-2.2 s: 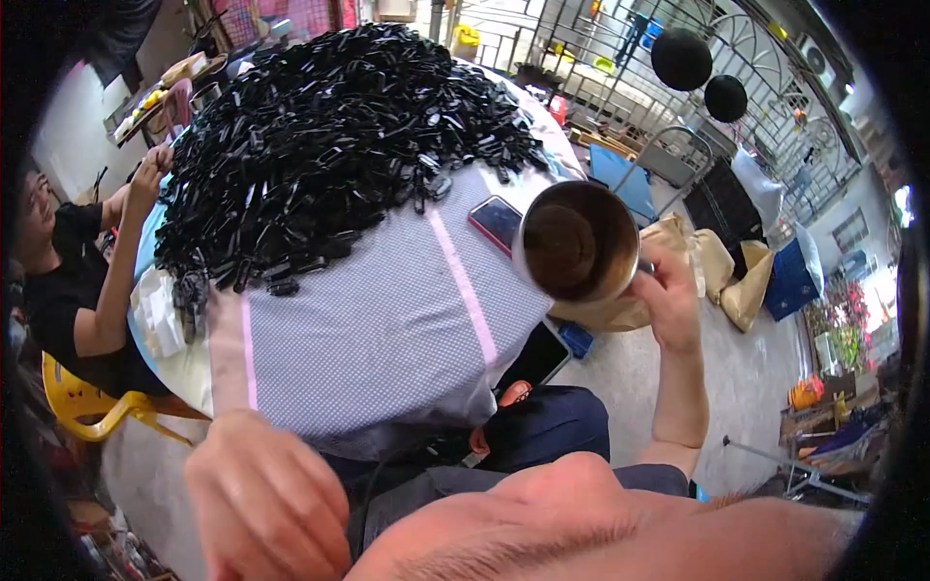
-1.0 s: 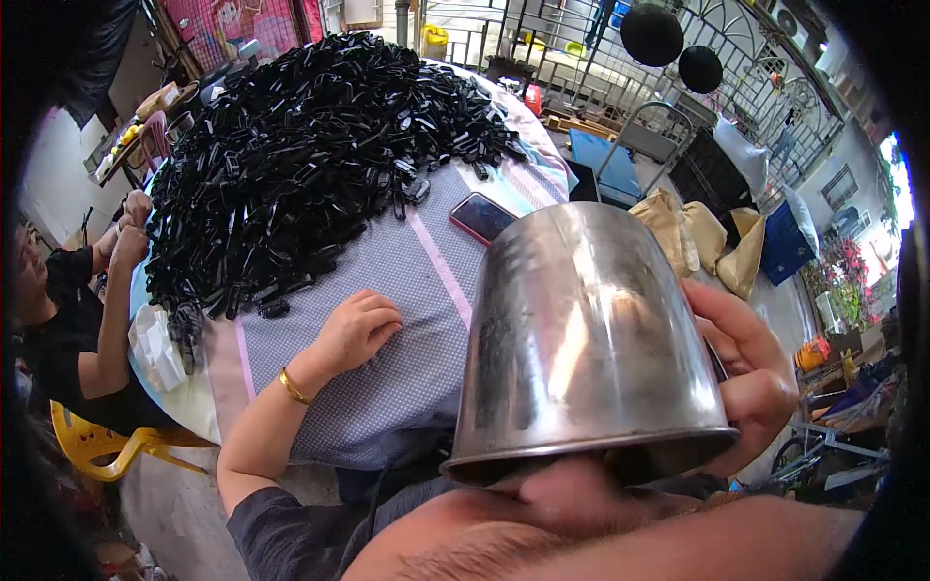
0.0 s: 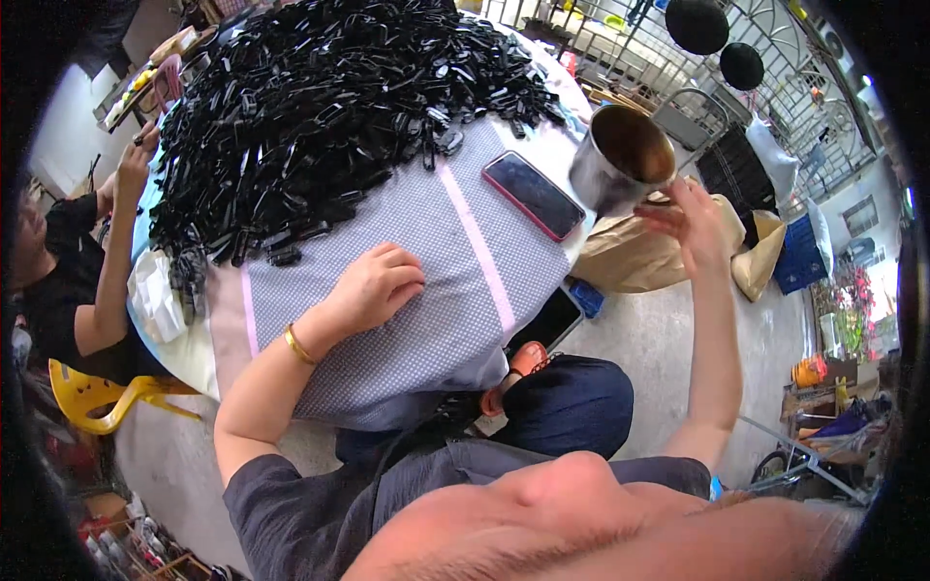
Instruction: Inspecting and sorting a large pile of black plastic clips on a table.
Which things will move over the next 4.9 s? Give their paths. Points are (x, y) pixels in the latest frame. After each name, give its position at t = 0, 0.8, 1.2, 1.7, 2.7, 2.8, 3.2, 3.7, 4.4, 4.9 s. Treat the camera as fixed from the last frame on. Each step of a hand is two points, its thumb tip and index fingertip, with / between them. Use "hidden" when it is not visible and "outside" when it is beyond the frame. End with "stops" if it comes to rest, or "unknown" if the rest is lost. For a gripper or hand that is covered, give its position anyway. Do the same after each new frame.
stainless steel mug: (622, 160) hidden hidden (582, 127) stops
smartphone in red case: (533, 195) (533, 195) (533, 195) (533, 195) (533, 195) (533, 195) (528, 173) (532, 183) stops
left hand: (414, 291)/(417, 283) (409, 283)/(410, 274) (413, 278)/(416, 270) (407, 305)/(412, 291) (425, 281)/(430, 272) (427, 280)/(429, 271) (425, 294)/(427, 281) (440, 301)/(440, 290) (449, 297)/(447, 285) (448, 303)/(440, 294)
right hand: (670, 183)/(654, 181) (612, 232)/(603, 234) (430, 422)/(428, 416) (464, 362)/(456, 361) (564, 287)/(568, 272) (529, 234)/(549, 195) (523, 194)/(547, 166) (527, 57)/(544, 68) (413, 94)/(420, 83) (402, 39)/(407, 31)

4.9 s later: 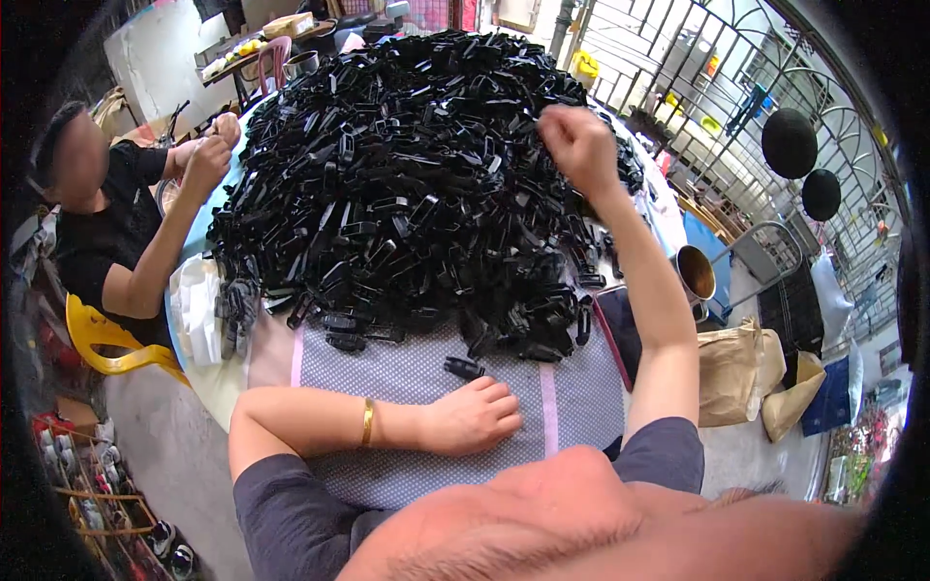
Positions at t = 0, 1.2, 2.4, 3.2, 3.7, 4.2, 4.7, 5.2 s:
black plastic clip piece: hidden hidden hidden (562, 352) (553, 363) (582, 339) (594, 326) (546, 374)
left hand: (503, 434)/(499, 424) (507, 435)/(511, 426) (485, 186)/(475, 182) (272, 285)/(312, 262) (220, 376)/(244, 333) (518, 420)/(539, 397) (515, 394)/(527, 361) (505, 383)/(515, 368)
right hand: (539, 131)/(545, 120) (445, 157)/(437, 153) (579, 303)/(588, 288) (559, 357)/(561, 336) (557, 380)/(560, 359) (577, 354)/(584, 334) (580, 343)/(586, 319) (550, 391)/(547, 371)

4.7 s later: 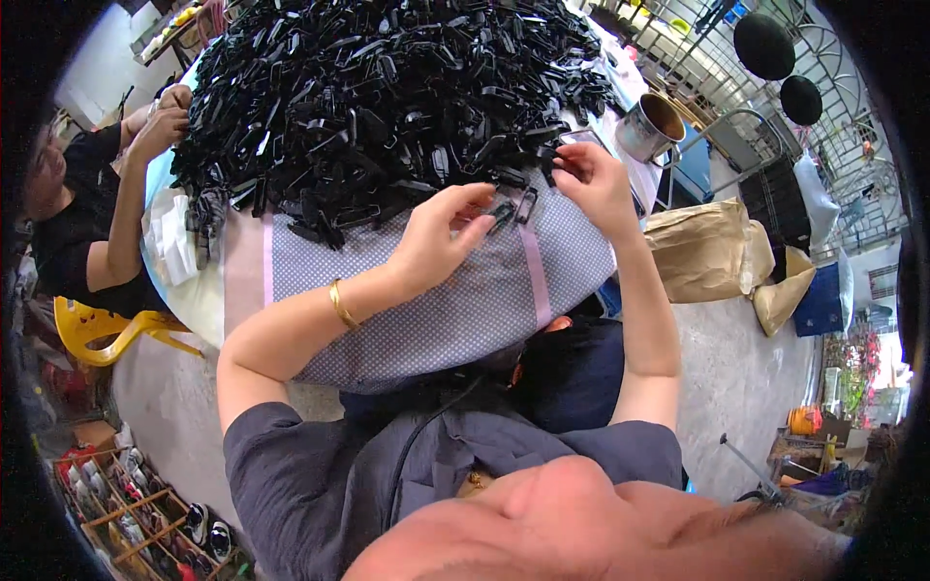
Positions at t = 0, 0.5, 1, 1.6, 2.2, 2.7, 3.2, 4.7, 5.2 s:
black plastic clip: (501, 215) (491, 226) (485, 223) (487, 220) (487, 226) (486, 274) (495, 302) stops
black plastic clip: hidden hidden hidden hidden hidden (429, 213) (429, 213) (466, 262) (449, 240)
black plastic clip piece: (561, 161) (517, 203) (499, 214) hidden hidden hidden hidden hidden hidden
left hand: (488, 230)/(496, 195) (477, 221)/(485, 209) (483, 230)/(489, 203) (478, 227)/(483, 202) (473, 223)/(489, 209) (506, 289)/(514, 258) (509, 296)/(513, 276) (454, 279)/(465, 249) (452, 250)/(456, 241)
right hand: (550, 180)/(552, 157) (524, 220)/(517, 200) (505, 233)/(505, 209) (492, 244)/(494, 213) (478, 248)/(487, 235) (669, 570)/outside (684, 565)/outside (713, 562)/outside (650, 571)/outside

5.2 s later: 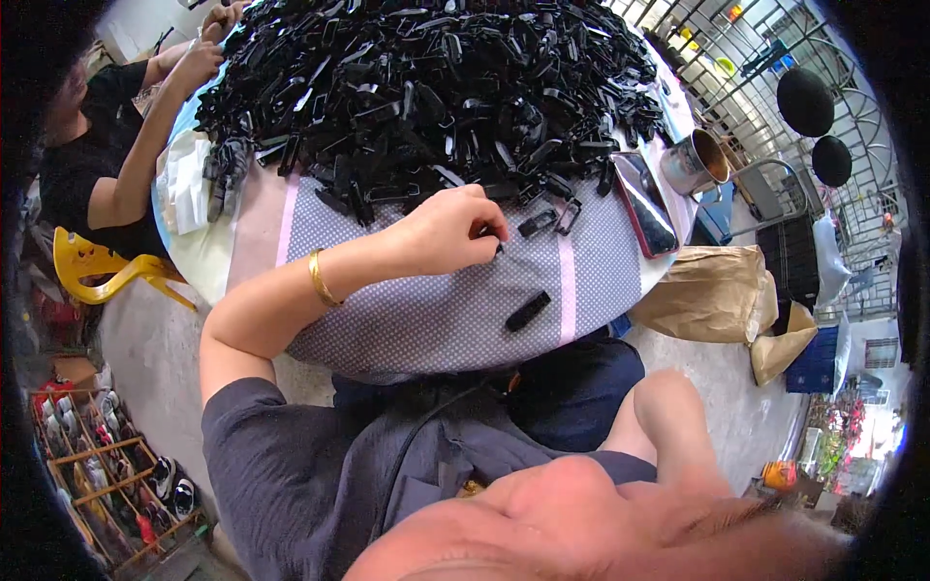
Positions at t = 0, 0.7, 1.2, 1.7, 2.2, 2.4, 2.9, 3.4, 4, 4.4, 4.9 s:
black plastic clip: (490, 238) (509, 241) (519, 234) (524, 223) (524, 235) (499, 267) (513, 297) stops
black plastic clip: (538, 222) (538, 222) (538, 222) (538, 222) (538, 222) (538, 222) (536, 233) (517, 214) (526, 226) (531, 235) (507, 268)
black plastic clip piece: (568, 216) (585, 205) (522, 223) hidden hidden hidden hidden hidden hidden hidden hidden
left hand: (492, 250)/(496, 241) (509, 253)/(519, 225) (505, 238)/(518, 207) (509, 229)/(522, 199) (510, 232)/(528, 217) (510, 257)/(517, 236) (512, 224)/(522, 201) (508, 231)/(513, 208) (508, 232)/(520, 205) (510, 236)/(529, 223) (512, 240)/(517, 226)
right hand: outside (578, 219)/(589, 209) (534, 234)/(523, 218) (526, 233)/(529, 215) (513, 253)/(522, 234) (554, 213)/(561, 195) (541, 237)/(541, 220) (536, 227)/(554, 221) (518, 243)/(529, 214) (506, 259)/(512, 238) (540, 230)/(535, 201)

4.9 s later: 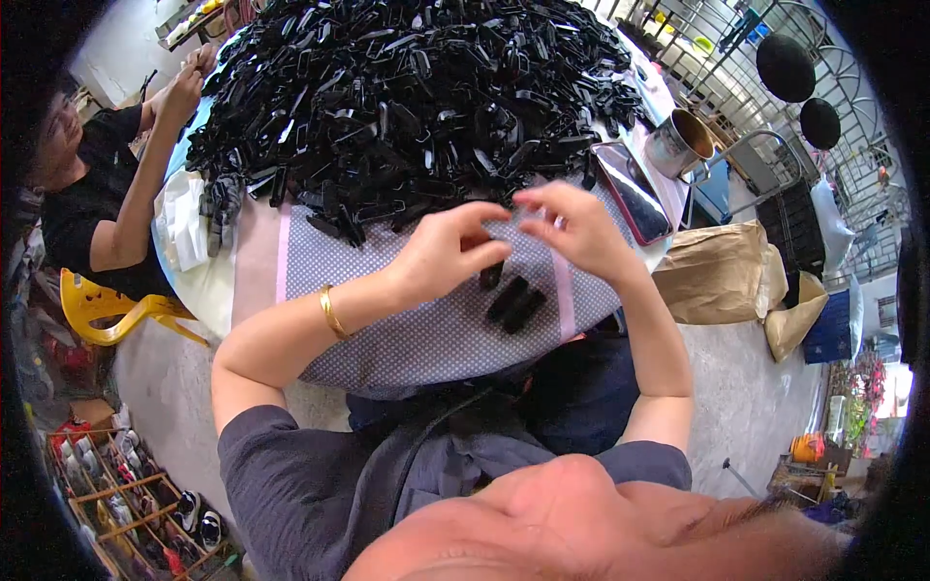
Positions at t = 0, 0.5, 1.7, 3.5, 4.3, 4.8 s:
black plastic clip: hidden (489, 239) (499, 220) (474, 280) stops
left hand: (500, 244)/(504, 229) (491, 252)/(500, 214) (489, 215)/(500, 191) (494, 227)/(495, 196) (485, 213)/(492, 186) (483, 212)/(503, 195)
right hand: (528, 231)/(520, 203) (528, 226)/(520, 212) (507, 239)/(511, 208) (541, 202)/(543, 187) (505, 225)/(502, 190) (494, 239)/(497, 221)

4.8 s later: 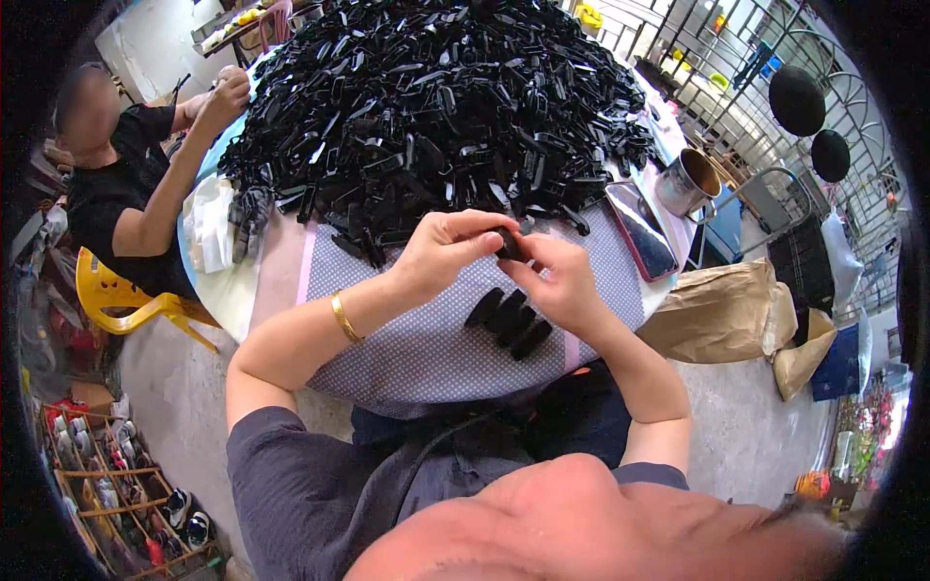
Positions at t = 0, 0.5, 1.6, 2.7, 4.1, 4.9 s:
smartphone in red case: (641, 229) (635, 224) (655, 196) (643, 239) (643, 229) (635, 205)
black plastic clip: (507, 244) (491, 258) (488, 267) (494, 268) stops
left hand: (495, 243)/(514, 228) (500, 267)/(509, 244) (502, 277)/(513, 256) (500, 277)/(515, 258) (505, 285)/(518, 258) (507, 278)/(507, 260)
right hand: (504, 269)/(507, 253) (621, 240)/(653, 219) (637, 220)/(676, 194) (648, 200)/(642, 187) (623, 257)/(664, 211) (622, 224)/(628, 195)

